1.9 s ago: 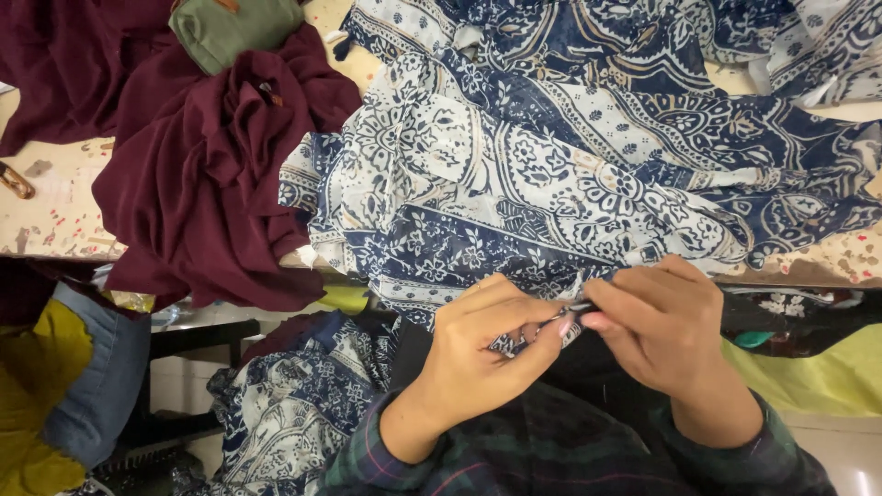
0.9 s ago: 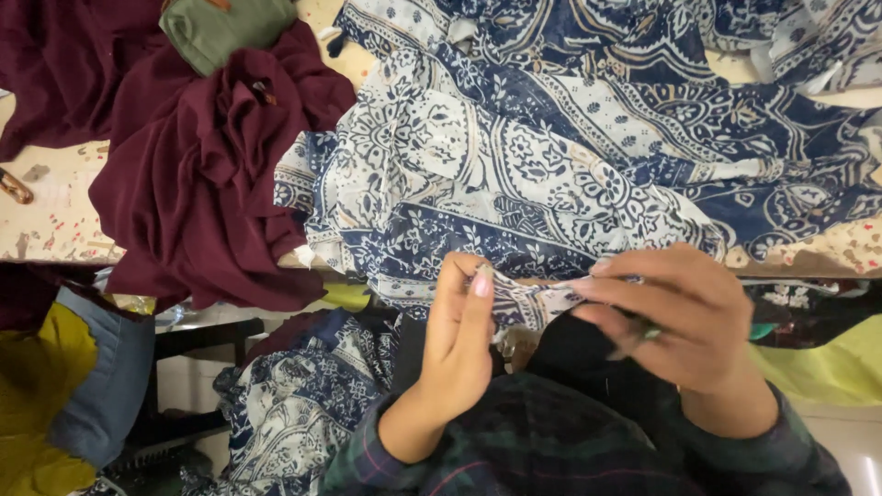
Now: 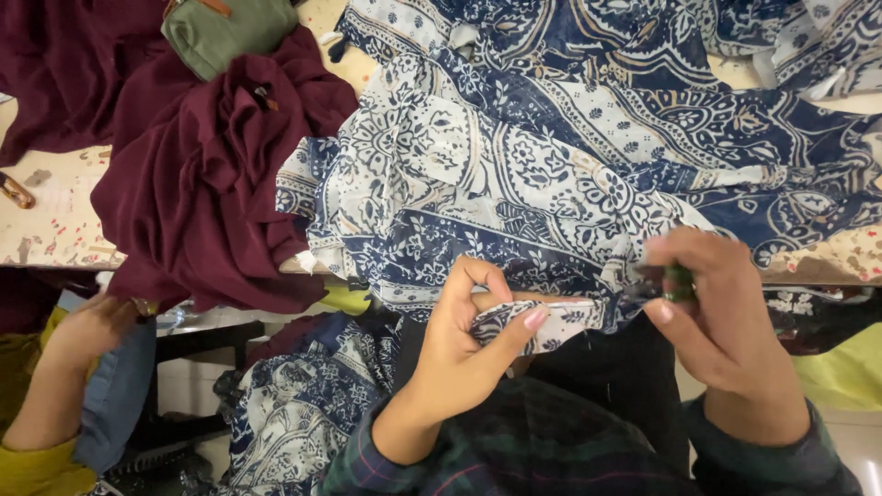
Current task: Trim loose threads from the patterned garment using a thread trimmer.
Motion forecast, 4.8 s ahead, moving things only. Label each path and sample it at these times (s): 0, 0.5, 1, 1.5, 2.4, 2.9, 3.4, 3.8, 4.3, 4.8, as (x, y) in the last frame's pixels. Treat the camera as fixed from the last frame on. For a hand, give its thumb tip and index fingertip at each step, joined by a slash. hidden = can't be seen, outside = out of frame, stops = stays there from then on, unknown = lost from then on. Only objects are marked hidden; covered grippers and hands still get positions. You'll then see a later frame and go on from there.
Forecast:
green thread trimmer: (670, 284) (634, 328) (632, 326) (632, 325) (639, 330) (644, 330) (667, 312) (716, 290) (712, 276) (745, 254)
left hand: (536, 309)/(500, 304) (543, 321)/(513, 312) (539, 322)/(511, 315) (534, 317)/(508, 323) (513, 301)/(496, 315) (513, 302)/(498, 316) (504, 303)/(494, 315) (360, 290)/(353, 306) (414, 235)/(404, 217) (539, 297)/(504, 306)
right hand: (653, 303)/(646, 253) (598, 335)/(602, 313) (598, 334)/(599, 316) (621, 345)/(623, 309) (614, 350)/(620, 317) (619, 344)/(622, 317) (631, 346)/(620, 280) (686, 310)/(670, 274) (675, 288)/(668, 265) (705, 244)/(700, 242)

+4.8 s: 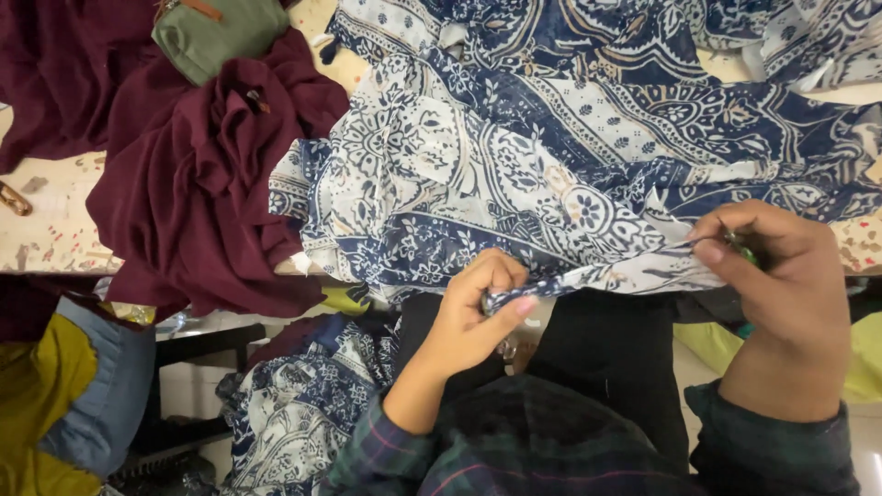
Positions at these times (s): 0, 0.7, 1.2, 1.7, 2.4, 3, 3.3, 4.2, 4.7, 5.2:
green thread trimmer: (737, 249) (647, 295) (625, 283) (612, 292) (702, 265) (604, 299) (602, 298) (684, 334) (687, 314) (621, 326)
left hand: (531, 296)/(496, 305) (565, 351)/(507, 326) (569, 361)/(564, 258) (565, 360)/(563, 252) (569, 368)/(596, 307) (572, 365)/(576, 254) (564, 361)/(570, 255) (547, 353)/(552, 312) (575, 353)/(575, 325) (567, 335)/(566, 320)
right hand: (697, 241)/(693, 238) (647, 264)/(599, 275) (610, 299)/(591, 284) (598, 301)/(571, 308) (643, 240)/(637, 240) (578, 308)/(594, 324) (577, 308)/(587, 320) (632, 308)/(619, 314) (642, 302)/(632, 313) (611, 334)/(604, 297)

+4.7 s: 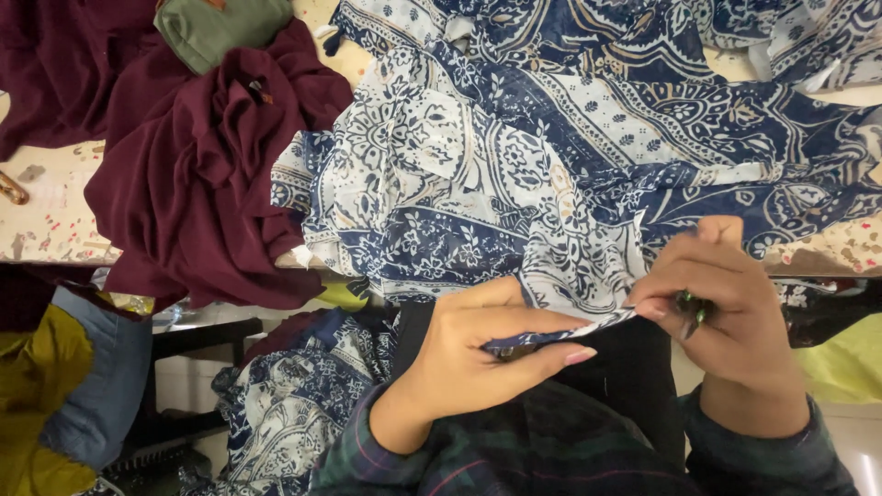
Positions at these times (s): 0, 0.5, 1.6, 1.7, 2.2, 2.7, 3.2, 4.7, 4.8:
green thread trimmer: (692, 311) (625, 322) (639, 316) (625, 312) (609, 321) (603, 321) (635, 326) (595, 327) (594, 326)
left hand: (580, 348)/(581, 320) (572, 330)/(571, 315) (567, 334)/(567, 320) (567, 334)/(568, 321) (569, 335)/(569, 320) (568, 334)/(569, 319) (570, 334)/(571, 320) (567, 339)/(565, 325) (567, 340)/(563, 327)
right hand: (647, 298)/(636, 310) (616, 330)/(608, 294) (615, 338)/(600, 304) (622, 334)/(598, 300) (613, 325)/(601, 305) (601, 325)/(601, 305) (602, 346)/(596, 321) (599, 329)/(597, 310) (595, 329)/(596, 310)

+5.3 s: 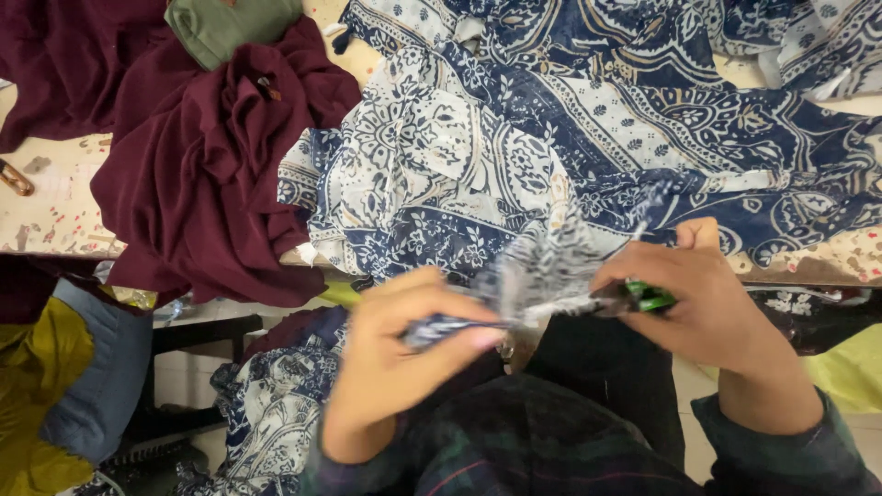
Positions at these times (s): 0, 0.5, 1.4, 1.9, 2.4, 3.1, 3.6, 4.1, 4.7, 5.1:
navy and white patterned garment: (562, 165) (557, 169) (562, 155) (566, 148) (554, 148) (557, 158) stops
green thread trimmer: (637, 296) (795, 256) (827, 213) (730, 212) (619, 307) (776, 275) (855, 252) (815, 245) (752, 234) (653, 316)
left hand: (495, 334)/(492, 319) (283, 321)/(283, 323) (518, 248)/(504, 227) (512, 273)/(477, 308) (535, 305)/(485, 340) (274, 312)/(253, 374) (268, 328)/(250, 341) (466, 327)/(454, 316) (489, 282)/(483, 307) (504, 300)/(495, 320)
right hand: (612, 306)/(600, 294) (749, 249)/(752, 244) (775, 198)/(779, 209) (688, 204)/(710, 161) (575, 315)/(572, 296) (733, 279)/(710, 263) (810, 248)/(798, 249) (845, 242)/(836, 242) (701, 243)/(723, 189) (607, 321)/(605, 305)

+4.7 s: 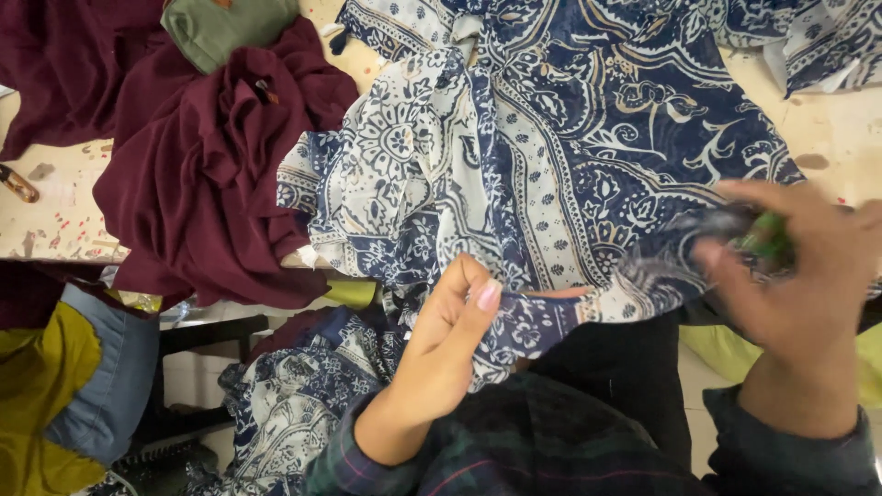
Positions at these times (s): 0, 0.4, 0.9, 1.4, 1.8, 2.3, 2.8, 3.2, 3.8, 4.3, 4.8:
green thread trimmer: (758, 234) (657, 319) (660, 321) (655, 327) (670, 305) (638, 318) (653, 309) (650, 317) stops
left hand: (489, 287)/(484, 312) (504, 306)/(496, 325) (507, 307)/(498, 328) (507, 307)/(497, 328) (518, 309)/(494, 324) (527, 307)/(494, 314) (532, 317)/(499, 322) (532, 318)/(499, 323) (533, 319)/(503, 324) (540, 326)/(513, 327) (536, 322)/(516, 325)
right hand: (705, 244)/(728, 188) (609, 324)/(607, 308) (616, 322)/(614, 319) (654, 327)/(612, 325) (654, 311)/(635, 312) (631, 335)/(635, 283) (609, 325)/(607, 299) (643, 309)/(599, 313) (610, 342)/(610, 309) (598, 337)/(592, 309) (611, 339)/(604, 309)

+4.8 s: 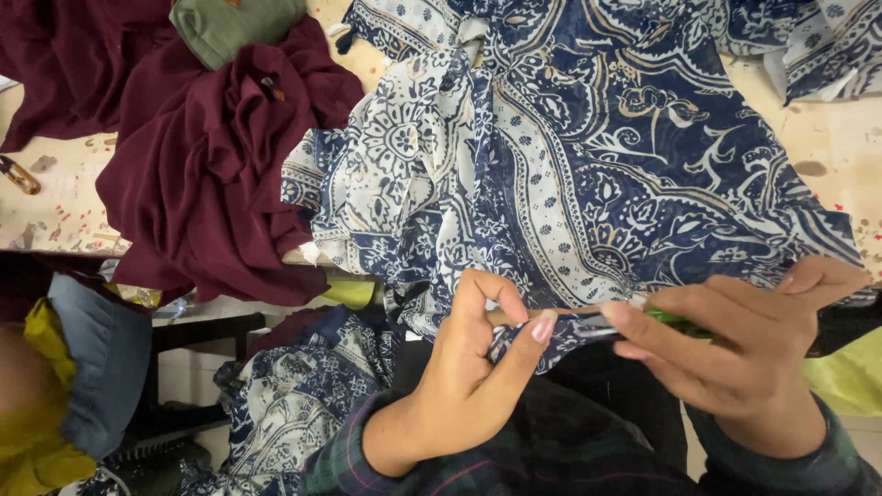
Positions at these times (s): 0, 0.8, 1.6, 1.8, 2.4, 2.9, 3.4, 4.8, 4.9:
navy and white patterned garment: (568, 158) (569, 157) (560, 163) (553, 165) (554, 166) (552, 166) (545, 170) stops
green thread trimmer: (650, 322) (651, 322) (704, 293) (824, 292) (838, 277) (844, 271) (715, 282) (721, 288) (714, 316)
left hand: (540, 318)/(520, 320) (539, 319)/(519, 322) (339, 303)/(320, 309) (307, 300)/(296, 308) (254, 296)/(240, 313) (237, 274)/(222, 293) (488, 251)/(489, 223) (603, 315)/(538, 297) (606, 317)/(539, 294)
right hand: (612, 337)/(606, 307) (612, 321)/(604, 316) (668, 318)/(658, 303) (762, 292)/(751, 277) (770, 265)/(795, 236) (799, 261)/(793, 250) (677, 282)/(660, 270) (655, 288)/(665, 265) (649, 308)/(660, 294)

